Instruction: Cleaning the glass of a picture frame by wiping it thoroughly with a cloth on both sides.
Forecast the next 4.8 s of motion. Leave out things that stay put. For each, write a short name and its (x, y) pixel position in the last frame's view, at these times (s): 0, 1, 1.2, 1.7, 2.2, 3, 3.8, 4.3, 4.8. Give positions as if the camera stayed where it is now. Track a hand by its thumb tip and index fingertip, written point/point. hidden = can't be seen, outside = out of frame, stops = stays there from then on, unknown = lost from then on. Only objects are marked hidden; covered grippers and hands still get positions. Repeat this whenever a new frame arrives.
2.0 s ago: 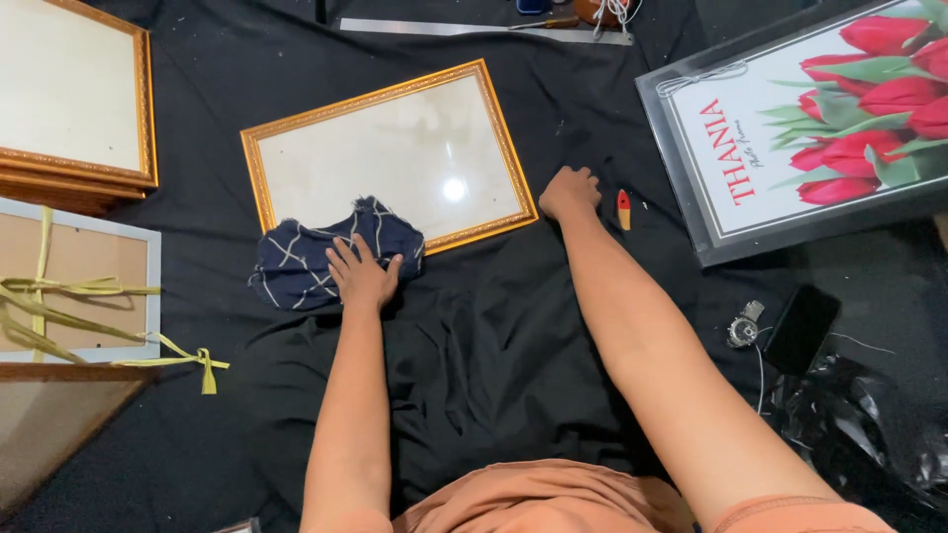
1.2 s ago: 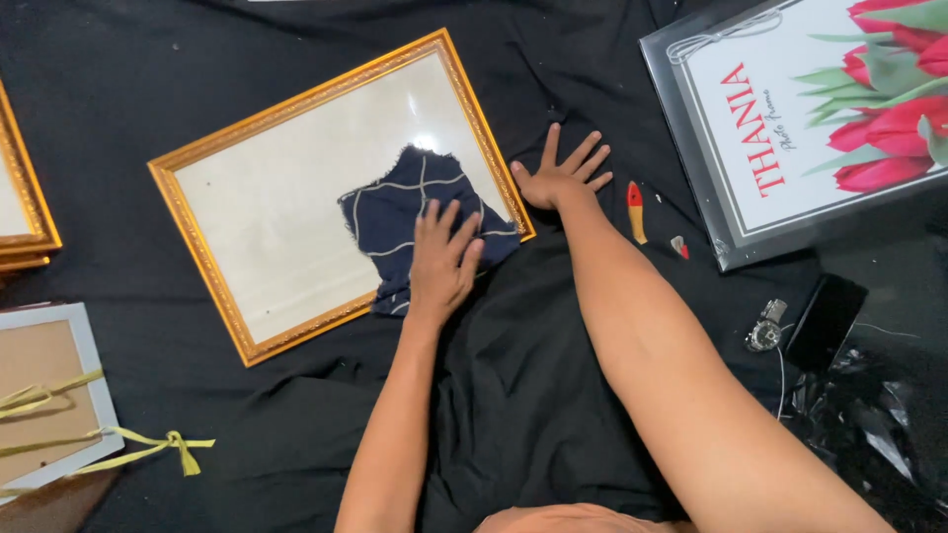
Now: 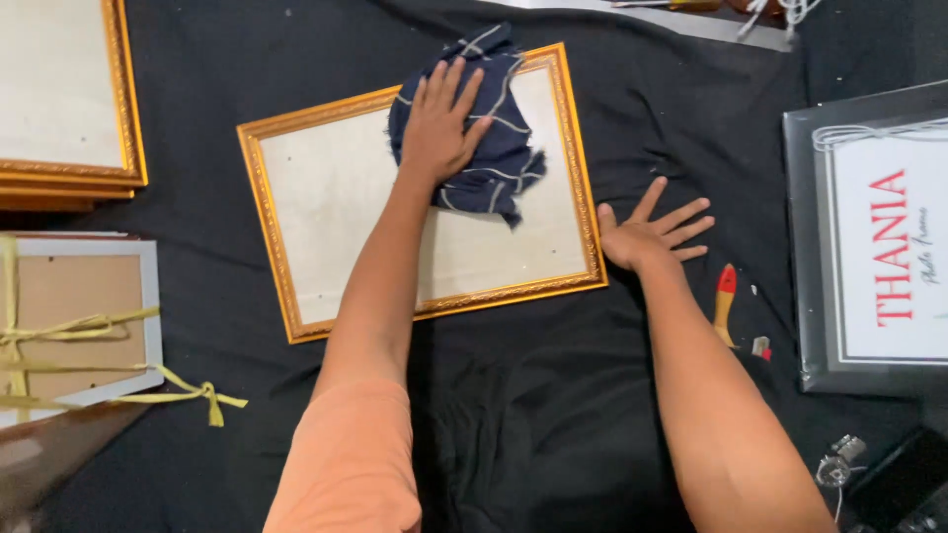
navy checked cloth: (471, 130) (300, 291) (320, 303) (364, 309) (408, 275) (393, 276) (350, 272) (533, 181) (432, 175)
gold picture frame with glass: (424, 192) (424, 192) (429, 205) (452, 221) (440, 196) stops
left hand: (486, 116)/(475, 69) (304, 283)/(247, 293) (330, 302)/(272, 294) (405, 322)/(388, 271) (294, 265)/(248, 251) (347, 301)/(273, 237) (347, 302)/(281, 249) (357, 313)/(280, 248) (357, 306)/(281, 241)
right hand: (607, 204)/(668, 184) (597, 220)/(652, 188) (538, 268)/(570, 233) (443, 342)/(482, 310) (535, 274)/(556, 249) (422, 297)/(424, 248) (365, 283)/(349, 247) (485, 184)/(506, 145) (449, 167)/(452, 117)

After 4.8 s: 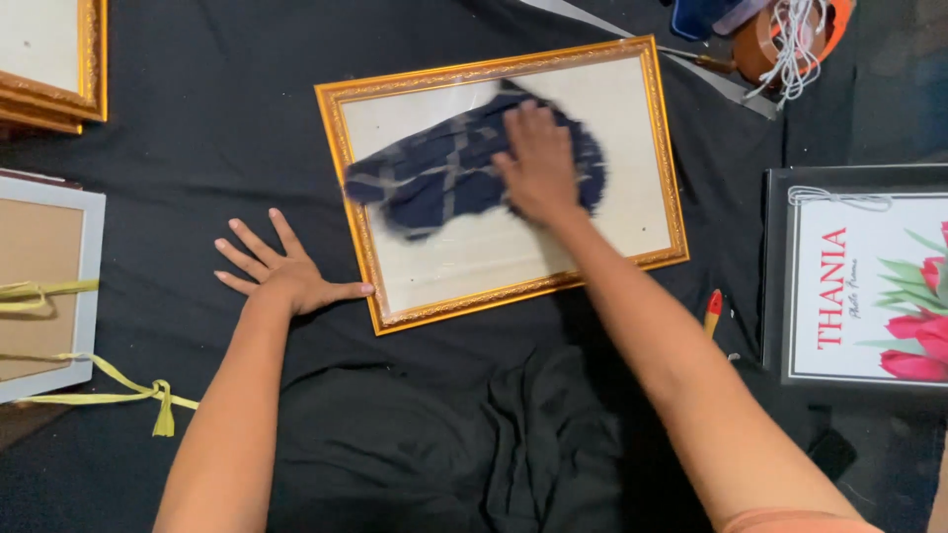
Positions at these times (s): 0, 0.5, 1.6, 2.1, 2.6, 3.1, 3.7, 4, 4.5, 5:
navy checked cloth: (477, 163) (444, 149) (631, 194) (583, 225) (411, 263) (350, 141) (492, 255) (652, 206) (597, 237) (432, 270)
left hand: (366, 291)/(273, 213) (370, 291)/(271, 218) (376, 280)/(275, 219) (377, 284)/(272, 215) (360, 277)/(277, 217) (366, 251)/(284, 219) (363, 265)/(272, 216) (367, 277)/(269, 220) (362, 281)/(266, 220) (353, 261)/(265, 211)
right hand: (496, 158)/(511, 112) (393, 164)/(418, 122) (665, 247)/(669, 206) (573, 287)/(575, 251) (381, 325)/(377, 280) (312, 145)/(313, 103) (516, 277)/(506, 232) (645, 235)/(659, 189) (551, 273)/(574, 234) (473, 307)/(474, 257)

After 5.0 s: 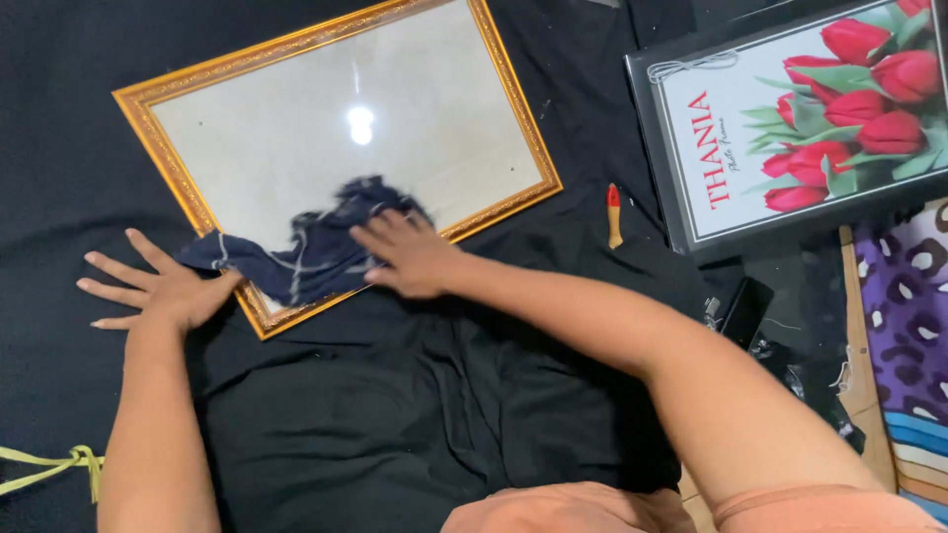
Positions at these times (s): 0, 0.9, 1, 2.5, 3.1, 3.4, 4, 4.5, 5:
navy checked cloth: (318, 249) (332, 191) (389, 122) (435, 138) (457, 185) (450, 188) (435, 142) (416, 128) (385, 131)
left hand: (241, 267)/(126, 243) (243, 272)/(123, 259) (250, 279)/(125, 263) (374, 284)/(333, 225) (442, 313)/(403, 307) (473, 303)/(435, 309) (467, 298)/(453, 306) (452, 203)/(441, 179) (426, 193)/(398, 153)
right hand: (372, 273)/(361, 226) (368, 171)/(366, 119) (421, 120)/(440, 77) (461, 234)/(463, 196) (489, 249)/(487, 216) (512, 230)/(500, 214) (478, 198)/(482, 189) (441, 225)/(499, 161) (488, 147)/(487, 137)

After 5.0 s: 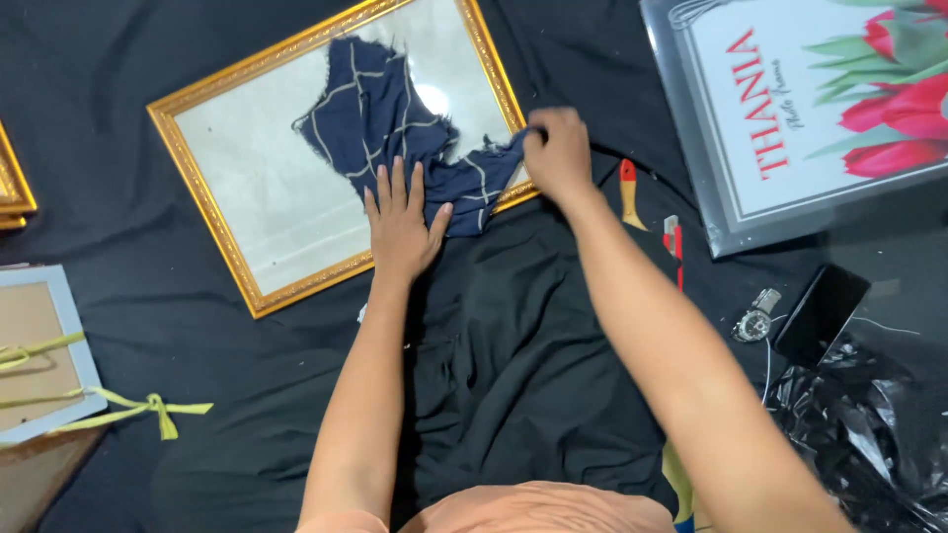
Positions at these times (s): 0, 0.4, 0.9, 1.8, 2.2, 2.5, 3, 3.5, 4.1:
navy checked cloth: (400, 141) (371, 166) (434, 93) (241, 300) (259, 299) (369, 247) (420, 99) (415, 165) (238, 315)
left hand: (448, 204)/(415, 163) (414, 190)/(365, 159) (493, 90)/(473, 39) (281, 295)/(224, 289) (328, 279)/(270, 268) (474, 246)/(437, 200) (470, 53)/(444, 14) (501, 207)/(469, 151) (301, 307)/(217, 314)
right hand: (530, 139)/(531, 124) (513, 108)/(532, 68) (526, 111)/(542, 71) (507, 135)/(536, 95) (504, 164)/(517, 124) (504, 157)/(509, 122) (511, 149)/(517, 112) (504, 156)/(506, 114) (510, 163)/(520, 131)

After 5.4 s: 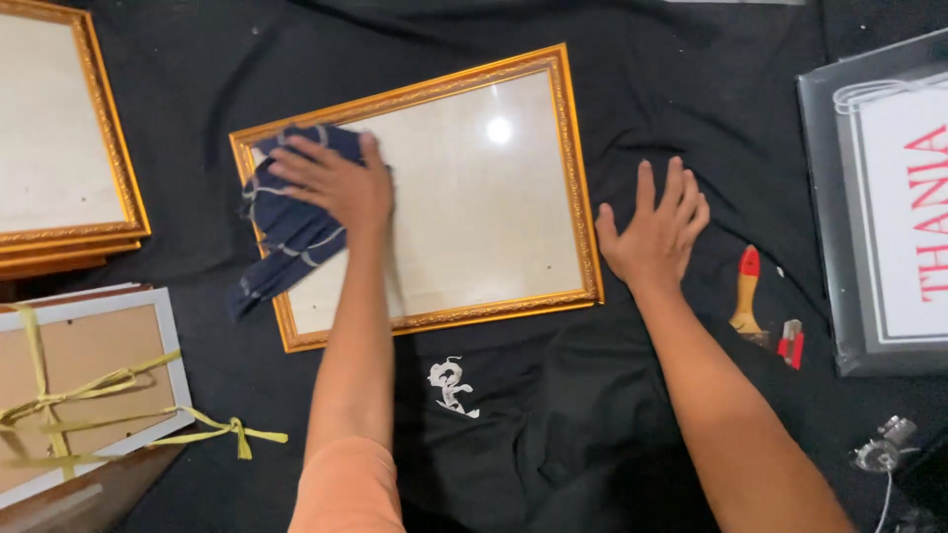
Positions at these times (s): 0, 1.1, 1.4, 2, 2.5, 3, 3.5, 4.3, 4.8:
navy checked cloth: (304, 204) (549, 218) (504, 252) (361, 304) (537, 188) (451, 125) (330, 170) (328, 293) (341, 316)
left hand: (373, 137)/(301, 136) (604, 256)/(573, 209) (503, 296)/(472, 238) (402, 320)/(356, 283) (592, 190)/(568, 140) (434, 119)/(401, 78) (306, 196)/(265, 175) (342, 334)/(281, 303) (406, 331)/(346, 285)
right hand: (606, 204)/(646, 166) (638, 203)/(653, 163) (615, 197)/(646, 160) (612, 204)/(647, 166) (627, 202)/(654, 168) (626, 215)/(658, 176) (623, 206)/(654, 167) (622, 206)/(661, 168) (610, 276)/(668, 192)

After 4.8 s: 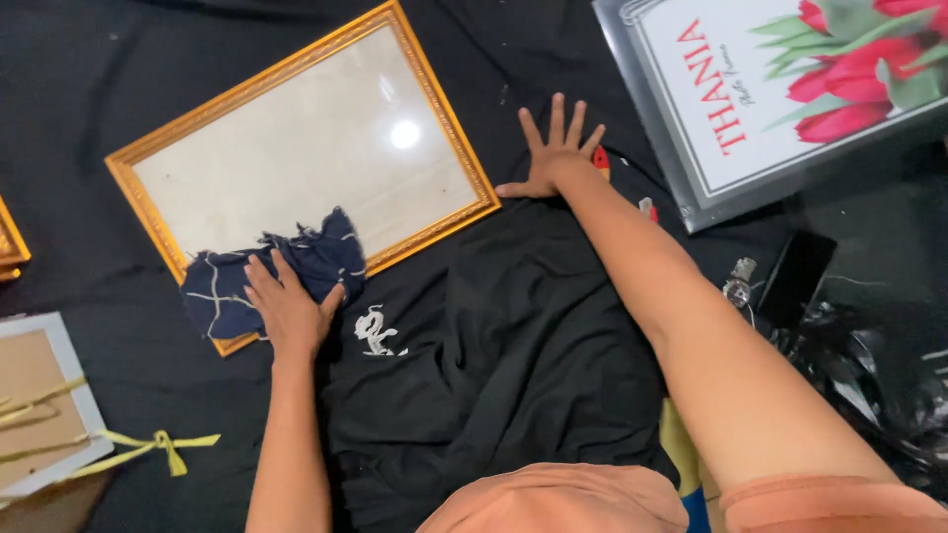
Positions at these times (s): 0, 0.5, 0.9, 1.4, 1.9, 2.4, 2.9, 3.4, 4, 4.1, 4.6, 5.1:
navy checked cloth: (274, 281) (422, 185) (413, 103) (391, 76) (250, 191) (295, 294) (295, 316) (302, 319) (297, 313) (293, 321) (381, 227) (416, 176)
left hand: (340, 286)/(273, 254) (501, 199)/(450, 140) (439, 79)/(396, 30) (377, 65)/(350, 20) (249, 211)/(197, 199) (321, 328)/(265, 312) (323, 345)/(288, 325) (325, 331)/(270, 319) (331, 311)/(268, 295) (342, 308)/(282, 285) (469, 239)/(404, 177) (490, 171)/(435, 112)
right hand: (503, 192)/(530, 111) (521, 184)/(537, 107) (514, 183)/(541, 110) (526, 179)/(561, 111) (523, 186)/(554, 114) (517, 180)/(547, 100) (516, 224)/(506, 192) (538, 205)/(545, 184) (495, 174)/(535, 132) (502, 166)/(538, 128) (507, 154)/(543, 117) (512, 153)/(542, 124)

